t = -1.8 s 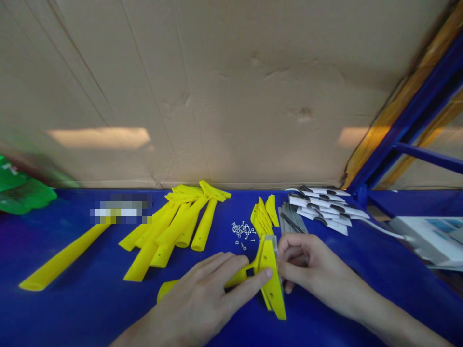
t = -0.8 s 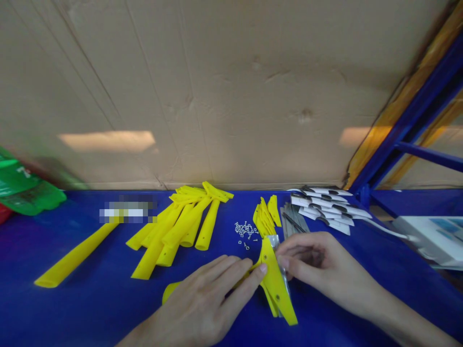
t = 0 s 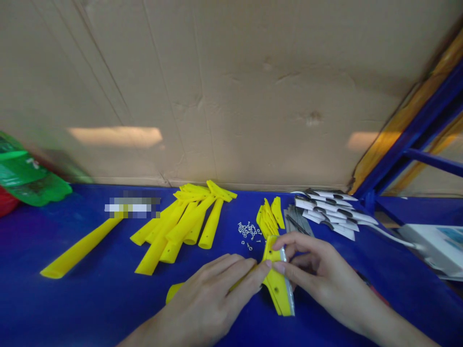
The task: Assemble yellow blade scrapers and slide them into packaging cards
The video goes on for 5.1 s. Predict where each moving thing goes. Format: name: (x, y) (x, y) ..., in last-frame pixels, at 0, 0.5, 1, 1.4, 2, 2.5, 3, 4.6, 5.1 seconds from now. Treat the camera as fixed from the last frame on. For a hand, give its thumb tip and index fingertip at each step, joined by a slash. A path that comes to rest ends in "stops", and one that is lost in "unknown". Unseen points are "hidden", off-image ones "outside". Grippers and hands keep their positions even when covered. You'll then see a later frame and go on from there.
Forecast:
yellow scraper with blade: (235, 283) (238, 277) (243, 279) (244, 283) (221, 254) (209, 250) (208, 251) (221, 269) (222, 265)
yellow blade clamp plate: (276, 278) (274, 271) (276, 276) (280, 279) (251, 253) (236, 247) (234, 246) (250, 274) (250, 270)
left hand: (255, 287)/(271, 270) (244, 285)/(266, 276) (244, 290)/(269, 281) (255, 301)/(271, 286) (227, 268)/(246, 259) (212, 261)/(234, 253) (214, 258)/(233, 251) unknown
right hand: (268, 266)/(269, 254) (275, 263)/(278, 242) (277, 268)/(281, 255) (270, 267)/(278, 271) (260, 244)/(267, 258) (274, 252)/(263, 258) (261, 246)/(257, 253) (254, 269)/(257, 277) (261, 255)/(262, 271)

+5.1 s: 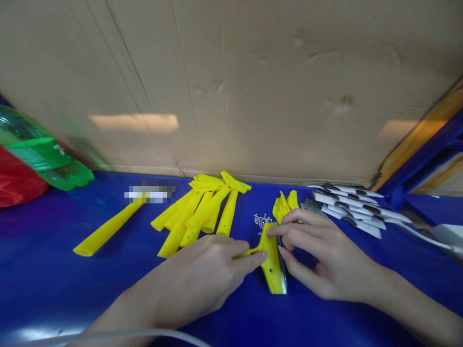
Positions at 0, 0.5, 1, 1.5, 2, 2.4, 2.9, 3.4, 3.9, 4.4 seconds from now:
yellow scraper with blade: (242, 254) (240, 253) (245, 256) (250, 258) (256, 260) (249, 261) (250, 266) (254, 269) stops
yellow blade clamp plate: (271, 260) (268, 259) (269, 265) (276, 269) (285, 273) (284, 267) (289, 265) (296, 273) (298, 282) (294, 276)
small metal nut: hidden (302, 279) (294, 255) (288, 234) (283, 242) (279, 240) hidden hidden hidden hidden
right hand: (284, 247)/(286, 262) (292, 240)/(285, 246) (316, 280)/(311, 288) (303, 252)/(304, 260) (286, 238)/(285, 244) (282, 239)/(280, 237) (279, 237)/(277, 224) (283, 248)/(278, 236) (287, 255)/(281, 249) (281, 248)/(280, 247)

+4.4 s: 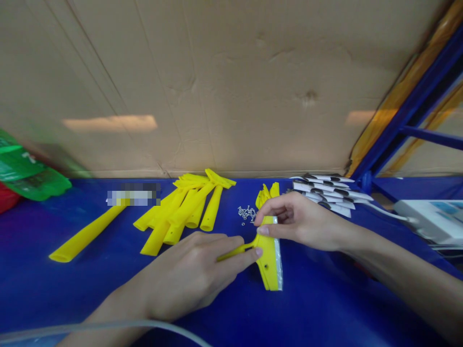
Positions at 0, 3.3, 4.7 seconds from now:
yellow scraper with blade: (230, 254) hidden (221, 234)
yellow blade clamp plate: (268, 254) hidden (252, 222)
right hand: (257, 231)/(257, 231) (249, 220)/(260, 225) (245, 236)/(248, 207)

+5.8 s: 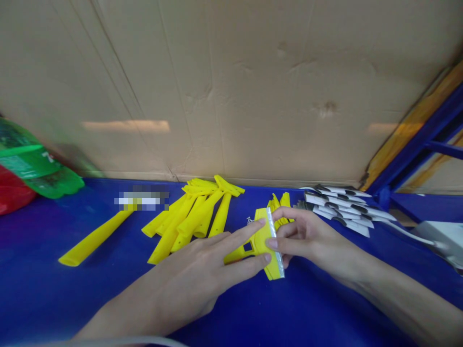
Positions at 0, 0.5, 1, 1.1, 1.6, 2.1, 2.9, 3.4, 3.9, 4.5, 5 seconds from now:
yellow scraper with blade: (233, 255) (220, 240) (203, 264) (201, 262) (204, 272) (208, 274) (204, 270) (205, 264) (208, 271) (215, 290) (215, 289)
small silver screw: hidden (260, 240) (259, 243) (259, 243) (264, 222) (267, 226) (264, 223) (254, 214) (257, 219) (268, 231) (280, 244)
left hand: (208, 263)/(273, 259) (234, 238)/(254, 222) (230, 216)/(230, 199) (229, 215)/(229, 197) (237, 224)/(238, 211) (244, 229)/(242, 216) (235, 225)/(237, 211) (232, 220)/(230, 205) (240, 224)/(237, 212) (253, 241)/(253, 229) (254, 247)/(255, 234)
right hand: (261, 252)/(266, 229) (272, 221)/(275, 225) (267, 242)/(260, 245) (265, 243)/(259, 247) (269, 221)/(281, 226) (277, 223)/(277, 237) (275, 205)/(276, 196) (272, 234)/(270, 238) (269, 226)/(279, 231) (269, 220)/(282, 229) (261, 229)/(264, 226)

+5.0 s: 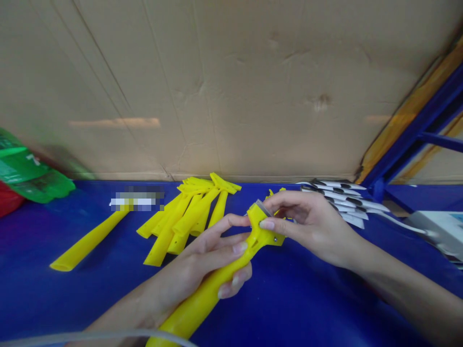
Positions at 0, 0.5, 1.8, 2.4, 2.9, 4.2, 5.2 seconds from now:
yellow scraper with blade: (211, 287) (214, 288) (214, 290) (214, 284) (219, 270) (211, 272) (225, 282)
red and black screwdriver: (338, 244) (338, 244) (338, 244) (338, 244) (348, 257) (338, 238) (333, 231)
small silver screw: (275, 239) (277, 237) (278, 242) (278, 239) (268, 219) (260, 218) hidden
small silver screw: hidden hidden (265, 227) (262, 223) (249, 205) (241, 205) (250, 213)
left hand: (250, 244)/(251, 230) (251, 241)/(253, 225) (254, 246)/(255, 232) (258, 243)/(250, 229) (253, 226)/(242, 214) (241, 227)/(236, 215) (251, 231)/(242, 220)
right hand: (256, 225)/(260, 222) (257, 226)/(257, 220) (265, 239)/(275, 234) (268, 231)/(268, 220) (338, 255)/(341, 244) (334, 246)/(326, 232) (345, 218)/(334, 213)

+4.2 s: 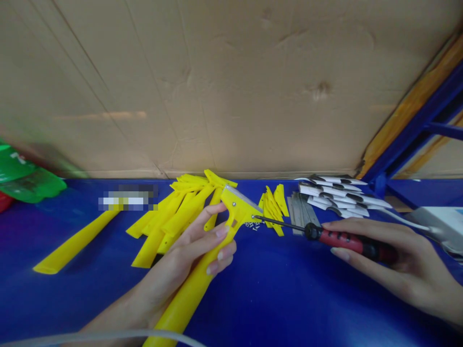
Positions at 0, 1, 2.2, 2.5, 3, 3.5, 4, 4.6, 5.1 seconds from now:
yellow scraper with blade: (199, 276) (213, 286) (218, 296) (211, 289) (211, 293) (210, 297) (213, 300) (216, 302) (212, 304)
red and black screwdriver: (336, 239) (333, 232) (356, 242) (348, 240) (338, 235) (343, 243) (342, 245) (337, 241) (329, 237)
small silver screw: (234, 203) (242, 212) (247, 212) hidden hidden hidden hidden hidden hidden
left hand: (233, 228)/(228, 214) (243, 232)/(235, 219) (250, 235)/(237, 216) (247, 231)/(233, 212) (247, 231)/(233, 214) (248, 230)/(233, 212) (249, 237)/(235, 219) (250, 243)/(237, 226) (246, 239)/(237, 223)
right hand: (332, 246)/(323, 231) (345, 216)/(332, 211) (366, 210)/(358, 218) (352, 227)/(348, 212) (351, 218)/(349, 216) (356, 211)/(345, 219) (363, 213)/(347, 220) (351, 231)/(345, 212) (346, 222)/(342, 219)

